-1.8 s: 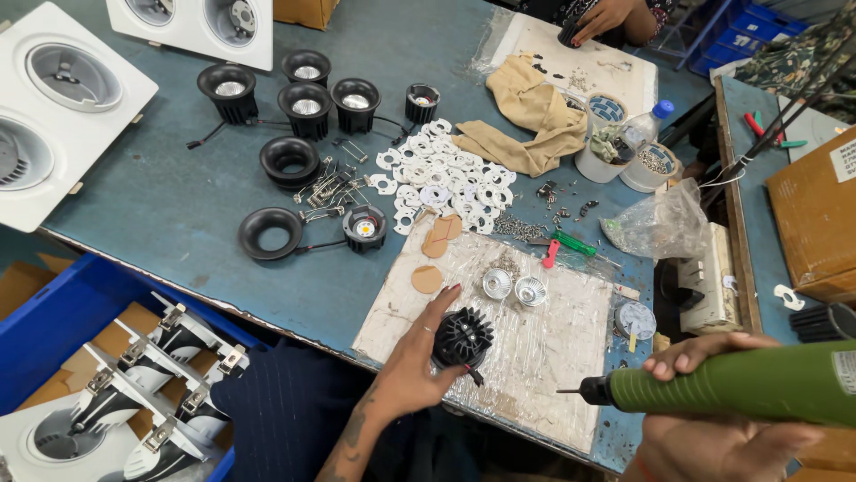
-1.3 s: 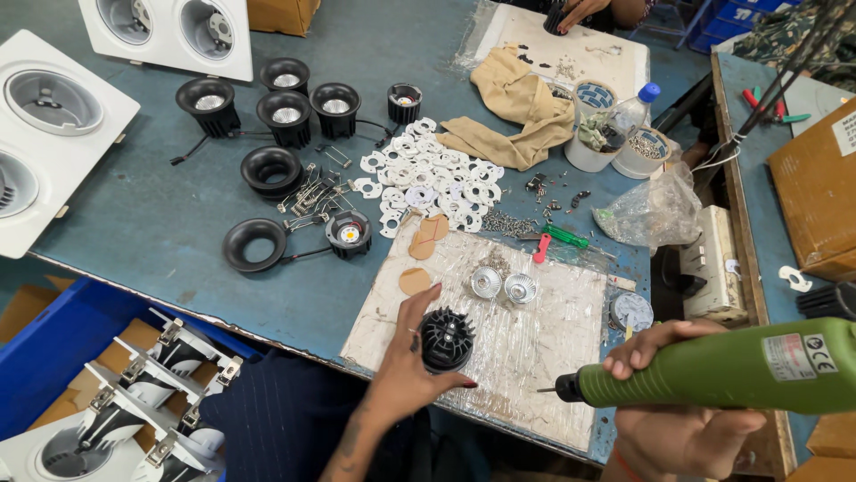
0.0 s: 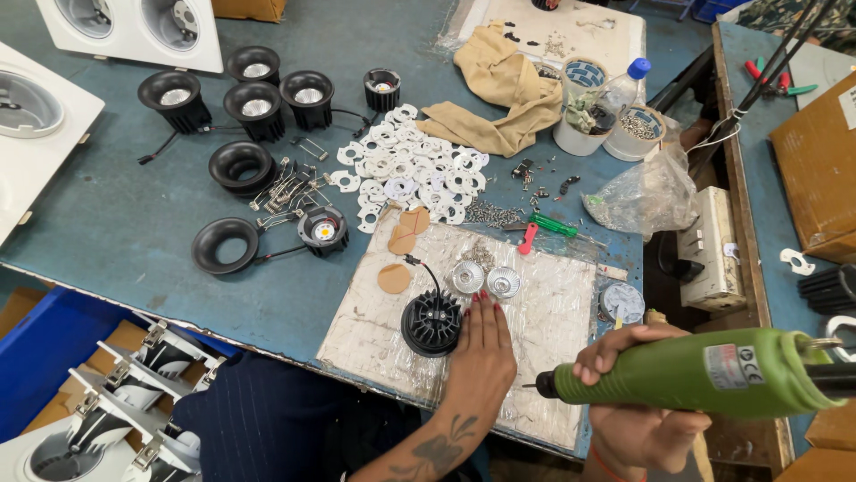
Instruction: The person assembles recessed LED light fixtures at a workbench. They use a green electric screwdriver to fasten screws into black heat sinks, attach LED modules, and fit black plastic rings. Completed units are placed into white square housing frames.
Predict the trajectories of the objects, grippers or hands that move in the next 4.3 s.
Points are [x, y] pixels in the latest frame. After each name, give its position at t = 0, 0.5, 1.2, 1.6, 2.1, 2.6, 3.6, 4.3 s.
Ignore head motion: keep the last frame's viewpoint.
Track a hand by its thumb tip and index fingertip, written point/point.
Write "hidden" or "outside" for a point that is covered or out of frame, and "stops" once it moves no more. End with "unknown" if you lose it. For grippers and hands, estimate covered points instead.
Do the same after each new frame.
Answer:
green electric screwdriver: [682, 374] [683, 373] [677, 373] [672, 372] [667, 374] [640, 374] [654, 381] [635, 375]
small metal screw: hidden hidden [490, 402] [469, 393] [444, 383] [456, 396] [462, 401] [458, 393]
left hand: [494, 346]/[490, 308] [495, 351]/[488, 329] [480, 399]/[478, 395] [447, 387]/[457, 379] [437, 373]/[447, 397] [449, 377]/[461, 406] [455, 405]/[457, 395] [444, 391]/[449, 397]
right hand: [706, 423]/[635, 335] [707, 425]/[637, 336] [709, 426]/[638, 339] [709, 438]/[622, 340] [739, 435]/[620, 345] [704, 430]/[592, 349] [747, 444]/[609, 356] [709, 440]/[616, 342]

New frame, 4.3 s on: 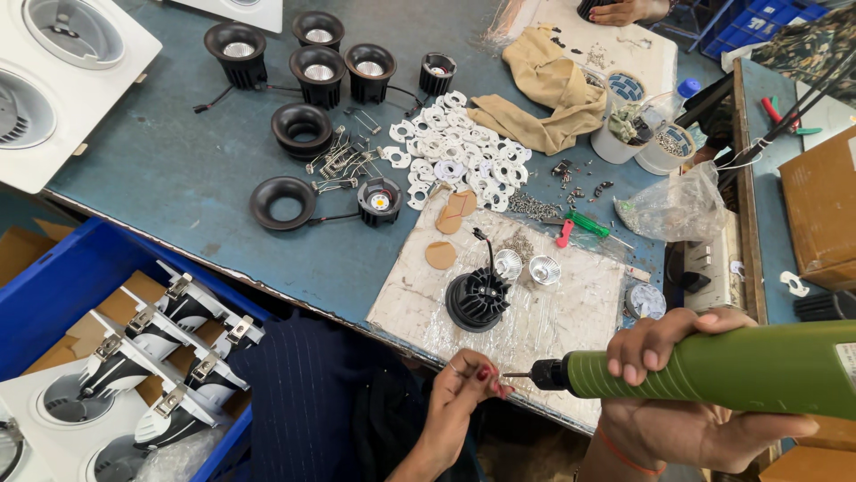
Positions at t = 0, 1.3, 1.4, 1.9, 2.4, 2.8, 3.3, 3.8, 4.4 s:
green electric screwdriver: [722, 370] [715, 374] [715, 373] [710, 365] [681, 341] [643, 341] [618, 328] [592, 295] [600, 282]
left hand: [485, 371]/[490, 378] [492, 383]/[494, 376] [493, 383]/[495, 377] [498, 373]/[497, 363] [490, 326]/[475, 285] [490, 323]/[479, 285] [485, 322]/[476, 283] [479, 325]/[476, 282] [474, 331]/[472, 283]
right hand: [809, 431]/[694, 339] [790, 431]/[677, 342] [800, 429]/[677, 341] [769, 422]/[670, 316] [706, 389]/[642, 298] [654, 382]/[612, 295] [619, 368]/[594, 284] [594, 334]/[559, 262] [605, 322]/[563, 256]

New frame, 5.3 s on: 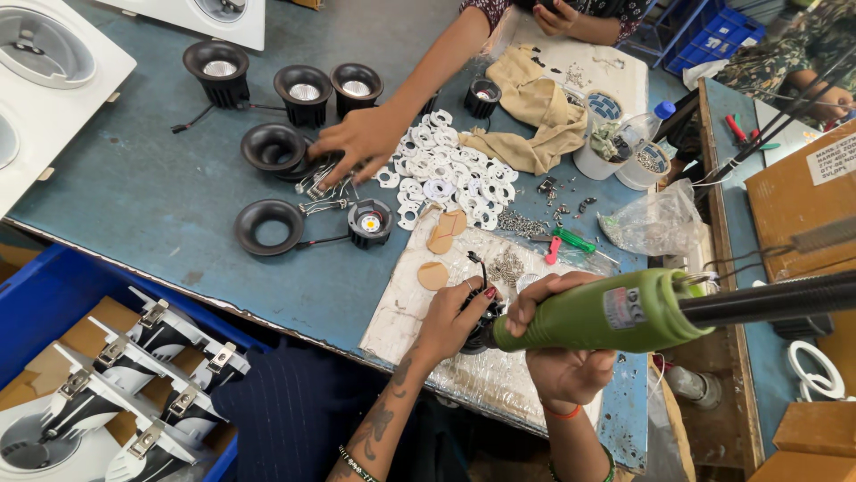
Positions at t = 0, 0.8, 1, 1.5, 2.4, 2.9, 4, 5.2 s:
green electric screwdriver: [595, 315] [727, 336] [744, 340] [787, 353] [823, 331] [800, 312] [827, 306] [827, 306]
black finned heat sink with LED: [479, 319] [456, 300] [439, 290] [427, 275] [424, 270] [432, 272] [419, 294] [412, 297]
black plastic ring with lens: [473, 335] [462, 324] [469, 315] stops
left hand: [488, 294]/[489, 295] [438, 265]/[463, 275] [422, 259]/[447, 266] [398, 251]/[437, 254] [394, 246]/[435, 248] [403, 248]/[440, 246] [386, 262]/[434, 268] [384, 267]/[418, 265]
right hand: [611, 358]/[557, 288] [771, 381]/[687, 312] [782, 383]/[689, 312] [793, 401]/[715, 320] [778, 367]/[790, 324] [706, 348]/[762, 338] [456, 328]/[465, 302] [451, 328]/[467, 308]

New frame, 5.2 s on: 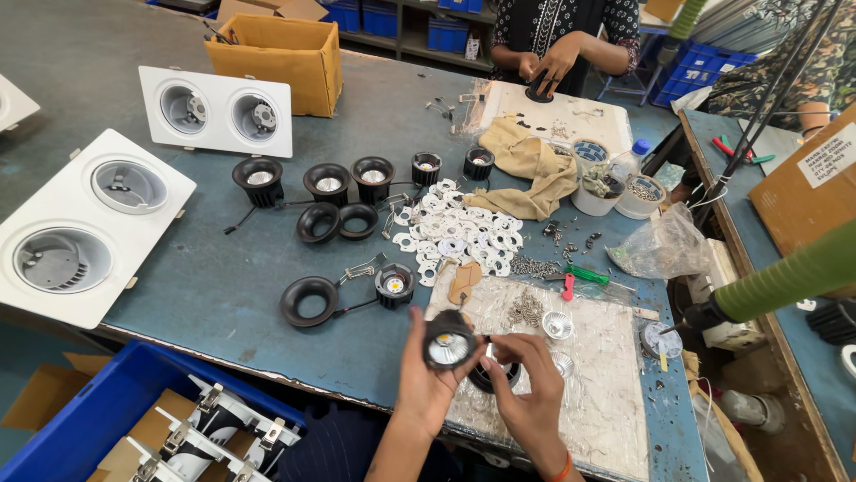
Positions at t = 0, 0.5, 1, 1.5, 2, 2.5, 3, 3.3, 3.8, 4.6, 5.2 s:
green electric screwdriver: [789, 277] [789, 277] [789, 277] [789, 277] [794, 277] [767, 300] [659, 318] [598, 330] [563, 332] [542, 323] [533, 328]
black finned heat sink with LED: [448, 341] [439, 329] [449, 333] [447, 337] [460, 355] [472, 362] stops
left hand: [418, 317]/[448, 311] [402, 314]/[447, 309] [467, 349]/[449, 310] [465, 363]/[442, 302] [466, 381]/[459, 317] [504, 383]/[483, 335] [481, 350]/[481, 333] [479, 348]/[482, 331] [480, 349]/[482, 333] [476, 348]/[481, 334] [476, 352]/[479, 342]
right hand: [487, 360]/[497, 338] [467, 379]/[467, 362] [505, 395]/[508, 377] [561, 380]/[573, 361] [851, 307]/[778, 279] outside/[761, 299] [679, 362]/[597, 331] [607, 373]/[543, 338] [578, 378]/[520, 334] [566, 366]/[504, 332] [553, 375]/[499, 333]

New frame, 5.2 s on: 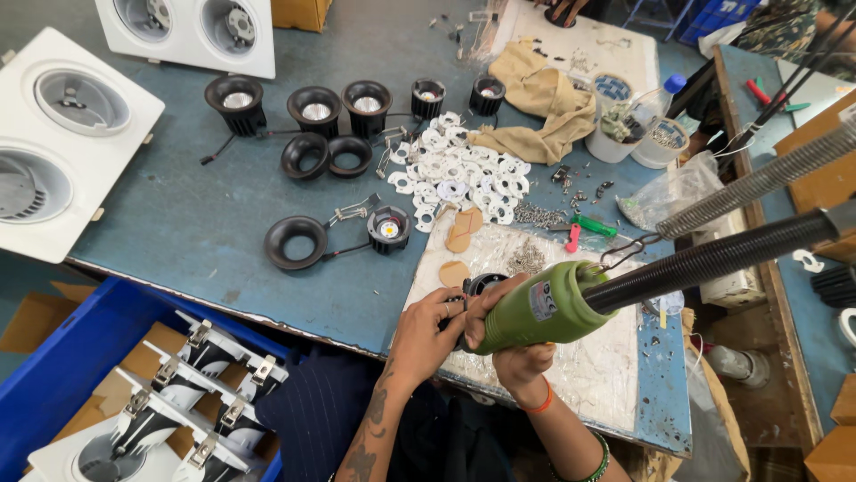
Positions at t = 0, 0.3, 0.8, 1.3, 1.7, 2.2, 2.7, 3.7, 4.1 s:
green electric screwdriver: [538, 309] [540, 302] [555, 303] [730, 296] outside stops
black finned heat sink with LED: [457, 325] [456, 327] [457, 326] [458, 319] [445, 294] [429, 317] [426, 332] [419, 314] [428, 296]
left hand: [467, 315]/[472, 305] [465, 315]/[470, 308] [469, 316]/[473, 302] [472, 349]/[474, 293] [426, 287]/[445, 279] [432, 303]/[442, 295] [433, 320]/[437, 310] [441, 329]/[419, 291] [443, 326]/[434, 286]
right hand: [553, 356]/[494, 301] [554, 350]/[497, 299] [573, 350]/[506, 298] [742, 336]/[664, 259] [513, 331]/[522, 312] [457, 334]/[447, 322] [453, 343]/[453, 332] [453, 330]/[450, 326] [461, 317]/[453, 311]

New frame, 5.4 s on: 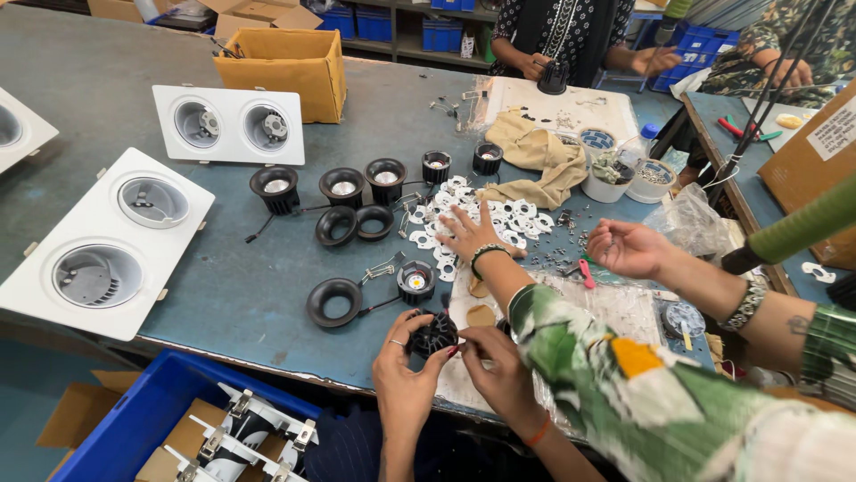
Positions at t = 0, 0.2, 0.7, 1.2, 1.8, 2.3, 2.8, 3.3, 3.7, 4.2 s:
green electric screwdriver: [811, 222] [811, 222] [811, 222] [811, 222] [811, 222] [811, 222] [811, 222] outside [851, 245] [653, 310]
black finned heat sink with LED: [433, 335] [432, 333] [393, 361] [359, 385] [438, 353] [441, 349] [440, 344] [471, 367] [481, 359] [481, 360]
left hand: [454, 348]/[430, 319] [453, 347]/[432, 318] [392, 379]/[372, 355] [386, 387]/[370, 359] [445, 351]/[435, 332] [426, 336]/[439, 328] [446, 351]/[444, 323] [473, 374]/[480, 348] [483, 379]/[496, 349] [502, 369]/[490, 350]
right hand: [465, 344]/[463, 331] [471, 344]/[462, 327] [426, 255]/[431, 262] [413, 353]/[415, 348] [470, 364]/[465, 350] [470, 358]/[469, 335] [568, 369]/[580, 356] outside outside/[826, 232] [666, 354]/[600, 303]

